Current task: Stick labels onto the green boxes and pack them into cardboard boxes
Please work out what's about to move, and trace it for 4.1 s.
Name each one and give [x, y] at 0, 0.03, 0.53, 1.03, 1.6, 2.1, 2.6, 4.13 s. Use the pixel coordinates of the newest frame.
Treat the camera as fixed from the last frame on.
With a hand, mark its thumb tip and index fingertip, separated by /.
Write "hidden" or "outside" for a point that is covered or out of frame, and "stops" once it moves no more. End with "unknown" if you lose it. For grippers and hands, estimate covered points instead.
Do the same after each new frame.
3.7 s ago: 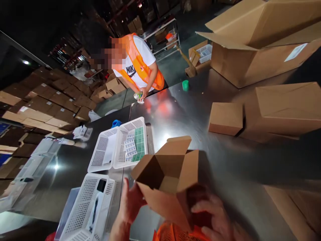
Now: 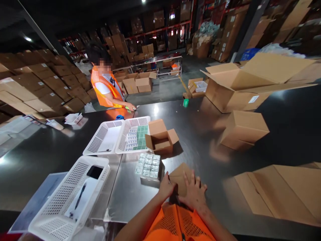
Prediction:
right hand: [180, 195]/[184, 173] [180, 195]/[184, 173] [181, 195]/[184, 173] [181, 196]/[185, 173] [182, 196]/[185, 173] [181, 196]/[184, 172] [179, 189]/[187, 172] [176, 193]/[188, 181]

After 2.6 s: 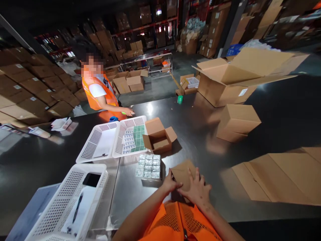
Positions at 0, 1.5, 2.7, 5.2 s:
small cardboard box: [184, 176] [178, 175] [194, 168] [196, 184]
left hand: [185, 186]/[175, 169] [171, 167]/[171, 164] [176, 167]/[173, 163] [181, 182]/[184, 171]
right hand: [182, 187]/[188, 169] [179, 191]/[190, 178] [198, 190]/[201, 180] [215, 196]/[211, 175]

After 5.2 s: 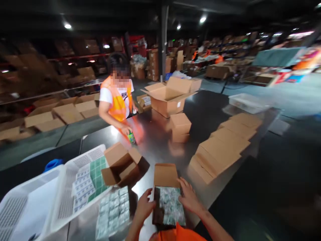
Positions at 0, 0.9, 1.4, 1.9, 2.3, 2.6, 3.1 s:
small cardboard box: [168, 197] [166, 203] [157, 181] [155, 190] [150, 185] [141, 178] [179, 189]
left hand: [153, 204]/[155, 189] [159, 180]/[159, 192] [152, 197]/[145, 184] [149, 195]/[141, 187] [146, 190]/[137, 183] [138, 186]/[128, 182] [158, 193]/[151, 173]

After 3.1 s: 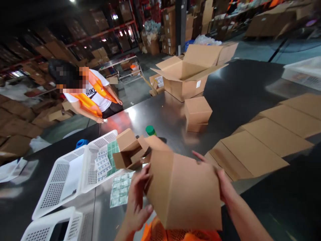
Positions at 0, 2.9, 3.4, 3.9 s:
small cardboard box: [183, 189] hidden [158, 205] [176, 176]

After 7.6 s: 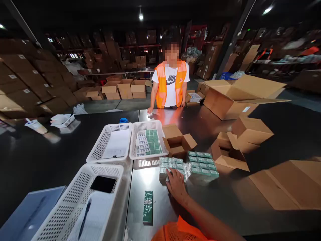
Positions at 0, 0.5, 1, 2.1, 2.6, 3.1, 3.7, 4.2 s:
small green box: [148, 206] [148, 206] [148, 206] [148, 206] [144, 207] [144, 204] [136, 208] [134, 210]
small green box: hidden [170, 183] [162, 186] [162, 200] [158, 208] [158, 206] [144, 208] [144, 209]
right hand: [168, 181]/[165, 171] [174, 187]/[167, 180] [167, 191]/[162, 183] [164, 194]/[166, 184] [155, 196]/[157, 191] [155, 227]/[155, 195] [142, 231]/[139, 199] [182, 191]/[175, 184]

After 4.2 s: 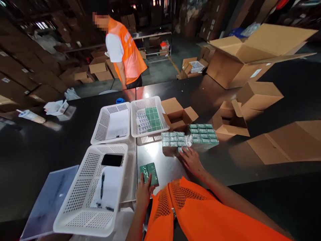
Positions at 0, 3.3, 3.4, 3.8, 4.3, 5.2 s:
small green box: [182, 150] hidden hidden hidden [156, 172] [156, 172]
small green box: hidden [147, 170] [146, 173] [149, 169] [165, 173] [164, 170]
right hand: [185, 159]/[179, 153] [158, 174]/[153, 157] [157, 181]/[152, 162] [164, 180]/[162, 171] [163, 172]/[164, 169] [161, 182]/[159, 163]

